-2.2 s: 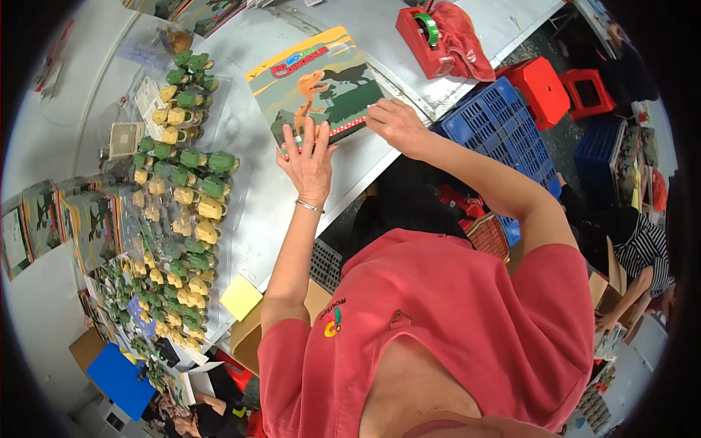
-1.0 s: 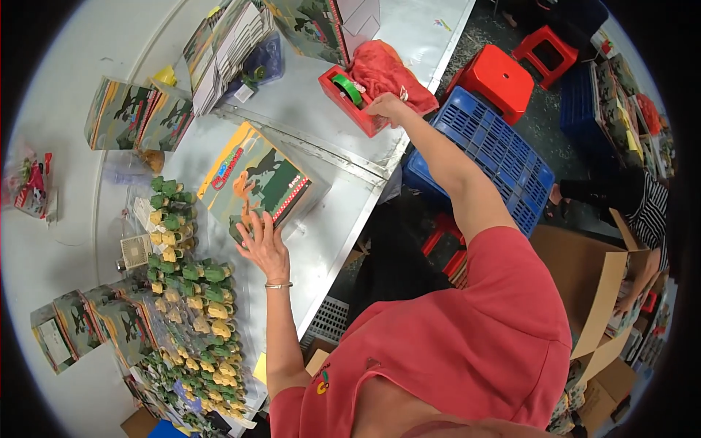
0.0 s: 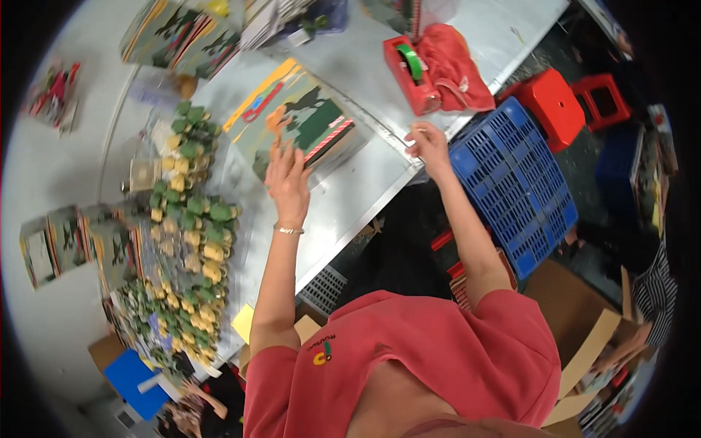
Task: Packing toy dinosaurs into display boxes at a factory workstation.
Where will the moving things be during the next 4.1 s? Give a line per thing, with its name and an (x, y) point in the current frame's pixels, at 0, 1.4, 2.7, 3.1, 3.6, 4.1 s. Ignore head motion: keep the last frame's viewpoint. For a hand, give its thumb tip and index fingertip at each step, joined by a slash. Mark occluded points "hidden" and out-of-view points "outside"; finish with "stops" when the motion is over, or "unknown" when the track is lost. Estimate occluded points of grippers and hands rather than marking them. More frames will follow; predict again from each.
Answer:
closed dinosaur display box: (290, 123) (265, 133) hidden (127, 20) (127, 24) (118, 10)
left hand: (307, 170)/(301, 153) (327, 159)/(310, 141) (57, 63)/(61, 65) (75, 52)/(84, 52) (109, 62)/(122, 52) (101, 55)/(112, 54)
right hand: (414, 132)/(413, 121) (375, 175)/(395, 144) unknown

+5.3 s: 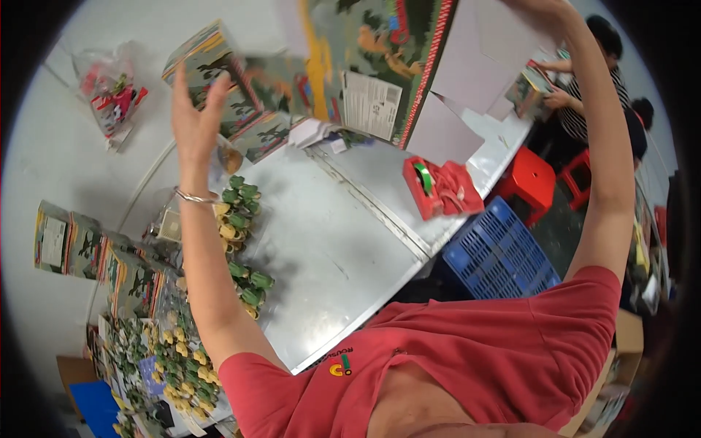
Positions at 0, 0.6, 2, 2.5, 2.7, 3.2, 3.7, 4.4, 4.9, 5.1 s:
folding dinosaur display box with white flaps: (383, 66) (407, 272) (339, 247) (326, 308) (327, 295) (345, 279) (334, 280) (369, 296) (358, 251) (363, 235)
left hand: (225, 82)/(189, 69) (274, 186)/(279, 166) (336, 255)/(314, 227) (230, 283)/(225, 262) (224, 281)/(222, 262) (249, 263)/(248, 247) (237, 227)/(205, 226) (268, 254)/(275, 239) (312, 272)/(291, 239) (317, 265)/(299, 228)
right hand: outside (531, 61)/(517, 47) (393, 80)/(368, 115) (353, 74)/(343, 60) (387, 86)/(384, 61) (382, 127)/(393, 111) (374, 204)/(388, 183) (323, 270)/(332, 257) (400, 241)/(413, 231) (409, 245)/(423, 225)

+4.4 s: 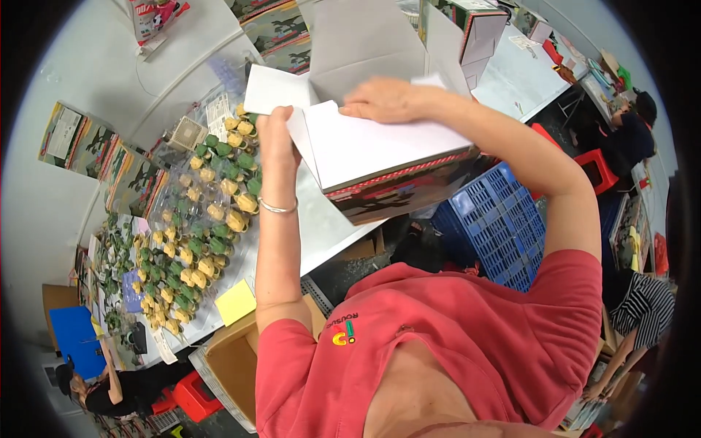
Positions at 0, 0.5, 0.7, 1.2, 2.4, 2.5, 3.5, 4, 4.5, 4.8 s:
folding dinosaur display box with white flaps: (383, 148) (374, 128) (378, 130) (364, 107) (368, 203) (371, 206) (420, 218) (409, 205) stops
left hand: (293, 103)/(301, 98) (324, 155)/(312, 113) (330, 151)/(320, 111) (298, 133)/(308, 77) (320, 214)/(329, 186) (320, 212)/(321, 184) (378, 243)/(353, 228) (360, 223)/(360, 224) (346, 215)/(355, 223) (335, 210)/(347, 217)
right hand: (344, 115)/(353, 113) (415, 123)/(428, 112) (420, 150)/(435, 136) (418, 106)/(424, 70) (379, 150)/(379, 126) (383, 151)/(382, 132) (414, 200)/(398, 160) (410, 183)/(405, 149) (421, 186)/(415, 152) (423, 167)/(423, 145)

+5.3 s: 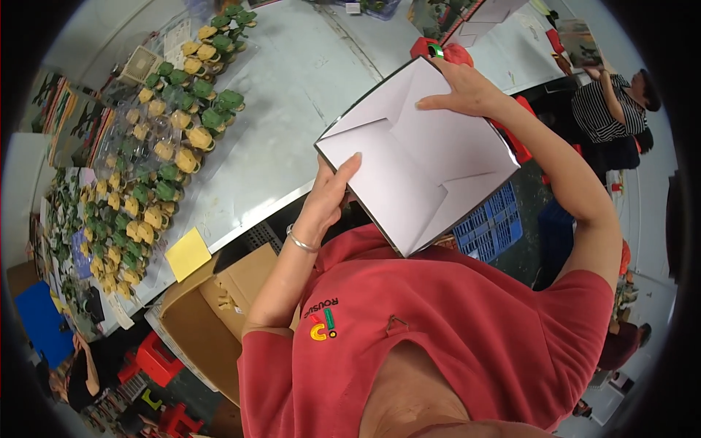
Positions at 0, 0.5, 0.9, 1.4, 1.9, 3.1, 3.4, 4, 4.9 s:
folding dinosaur display box with white flaps: (416, 153) (421, 148) (414, 83) (417, 91) (411, 91) (361, 80) (371, 66) (338, 60) (363, 86)
left hand: (357, 155)/(345, 141) (349, 134)/(340, 125) (368, 99)/(308, 62) (331, 77)/(317, 68) (317, 71)/(315, 70) (257, 69)/(266, 72) (246, 78)/(264, 61) (254, 102)/(257, 107) (342, 90)/(304, 69)
right hand: (420, 102)/(432, 67) (459, 108)/(460, 70) (453, 50)/(510, 1) (448, 53)/outside (414, 50)/outside (485, 22)/(474, 7) (481, 58)/(444, 52) (388, 127)/(385, 122) (355, 94)/(353, 90)

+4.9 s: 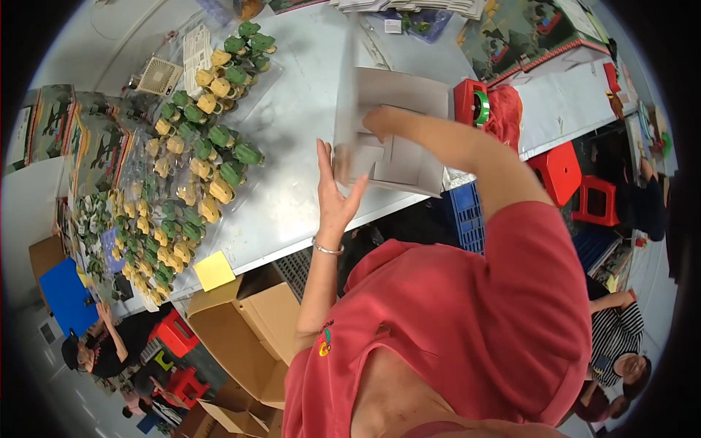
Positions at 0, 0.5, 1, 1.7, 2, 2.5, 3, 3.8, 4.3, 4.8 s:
folding dinosaur display box with white flaps: (394, 131) (392, 133) (363, 82) (383, 57) (381, 63) (375, 71) stops
clear plastic blister tray: (175, 166) (175, 166) (175, 166) (175, 166) (175, 166) (175, 166) (157, 211) (151, 163) (141, 173) (149, 200)
left hand: (362, 175)/(322, 144) (332, 159)/(323, 147) (250, 31)/(253, 37) (235, 204)/(241, 194) (229, 240)/(234, 232) (235, 233)/(237, 228) (251, 239)/(250, 234) (293, 235)/(253, 228) (295, 243)/(254, 236) (293, 242)/(255, 239)
right hand: (385, 140)/(384, 133) (382, 165)/(375, 150) (414, 75)/(393, 63) (405, 42)/(387, 21) (364, 117)/(359, 110) (210, 166)/(186, 164) (163, 172)/(153, 178) (139, 134)/(144, 132) (128, 148)/(132, 146) (131, 177)/(135, 170)

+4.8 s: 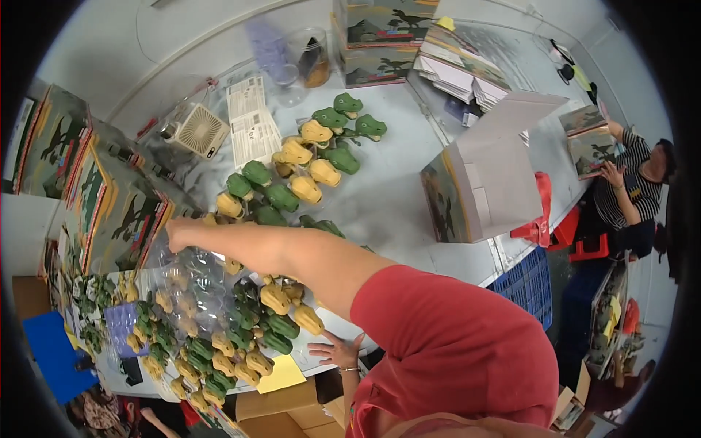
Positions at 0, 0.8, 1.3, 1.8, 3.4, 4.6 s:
folding dinosaur display box with white flaps: (482, 186) (482, 186) (482, 186) (482, 186) (453, 213) (443, 231)
clear plastic blister tray: (197, 279) (534, 27) (472, 73) (467, 83) stops
purple plastic blister tray: hidden hidden (491, 132) (491, 132) (488, 149) (521, 107)
stack of flat printed boxes: (460, 71) (460, 71) (460, 71) (502, 87) (480, 91) (480, 91)
green toy dinosaur with white tag: hidden hidden hidden (470, 135) (470, 135) (462, 187)
left hand: (364, 334)/(320, 331) (346, 329)/(309, 325) (392, 295)/(379, 288) (403, 296)/(391, 297) (418, 247)/(406, 230) (406, 267)/(393, 249)
right hand: (176, 245)/(179, 236) (602, 36)/(596, 18) (505, 79)/(504, 81) (519, 127)/(508, 124) (502, 162)/(501, 161) (478, 195)/(467, 177)

